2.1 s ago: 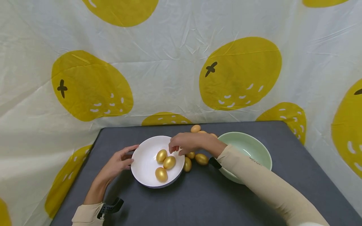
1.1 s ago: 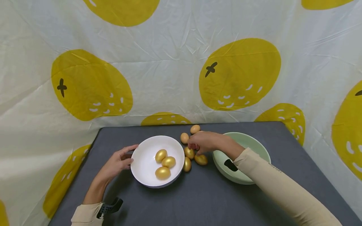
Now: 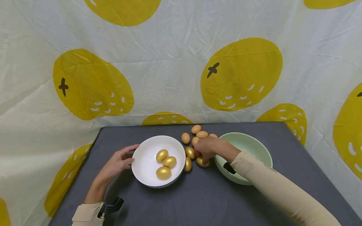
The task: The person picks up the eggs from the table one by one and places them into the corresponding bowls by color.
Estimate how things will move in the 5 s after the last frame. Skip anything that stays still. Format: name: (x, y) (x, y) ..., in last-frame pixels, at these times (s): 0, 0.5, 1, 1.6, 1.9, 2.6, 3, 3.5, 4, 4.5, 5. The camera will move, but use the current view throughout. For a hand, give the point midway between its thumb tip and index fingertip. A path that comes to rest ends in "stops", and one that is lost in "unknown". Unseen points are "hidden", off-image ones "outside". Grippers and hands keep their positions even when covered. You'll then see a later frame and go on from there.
golden egg: (203, 162) (201, 159) (200, 155) (198, 152) (196, 151) (192, 149) (186, 150) (180, 153) (176, 157) (173, 160) (173, 162)
right hand: (209, 163) (208, 160) (204, 157) (201, 155) (199, 154) (194, 153) (188, 155) (182, 157) (178, 159) (176, 162) (174, 164)

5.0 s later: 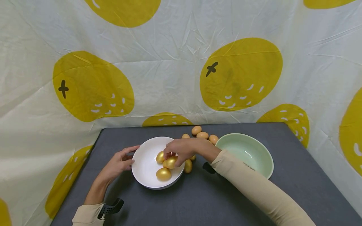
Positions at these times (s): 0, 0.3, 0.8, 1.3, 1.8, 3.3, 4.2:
golden egg: (173, 163) (171, 164) (172, 165) (174, 165) (168, 170) stops
right hand: (174, 164) (174, 165) (175, 168) (177, 168) (178, 158) (194, 155) (196, 158)

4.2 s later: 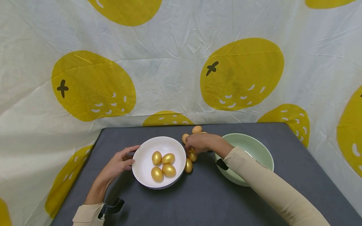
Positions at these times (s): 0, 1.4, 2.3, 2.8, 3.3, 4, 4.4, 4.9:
golden egg: (192, 155) (201, 161) (195, 151) (191, 148) (185, 149) (179, 152) (176, 155) (175, 158)
right hand: (196, 157) (206, 162) (200, 154) (194, 152) (187, 153) (181, 155) (178, 157) (178, 159)

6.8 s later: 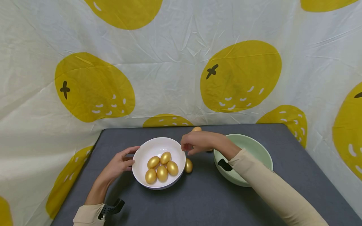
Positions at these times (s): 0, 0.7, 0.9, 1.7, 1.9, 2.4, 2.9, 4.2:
golden egg: (188, 166) (189, 166) (192, 166) (196, 169) (196, 167) (195, 163) (193, 159) (180, 155)
right hand: (190, 154) (195, 165) (197, 164) (201, 170) (200, 168) (199, 166) (197, 163) (184, 159)

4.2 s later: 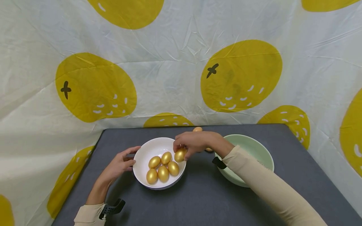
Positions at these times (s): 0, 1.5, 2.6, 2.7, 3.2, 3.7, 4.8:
golden egg: (180, 154) (176, 159) (172, 158) stops
left hand: (142, 155) (142, 155) (147, 145) (149, 141) (161, 131) (173, 128) (194, 129)
right hand: (184, 158) (180, 161) (207, 145) (213, 144) (237, 140) (256, 138) (261, 144)

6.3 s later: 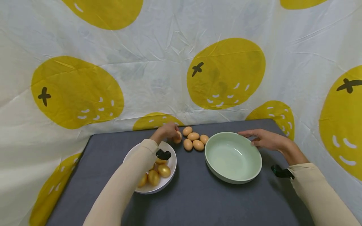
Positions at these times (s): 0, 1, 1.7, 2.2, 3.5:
brown egg: (177, 137) (187, 131) (203, 136) (213, 143) (228, 166)
left hand: (183, 137) (193, 130) (209, 135) (220, 142) (234, 166)

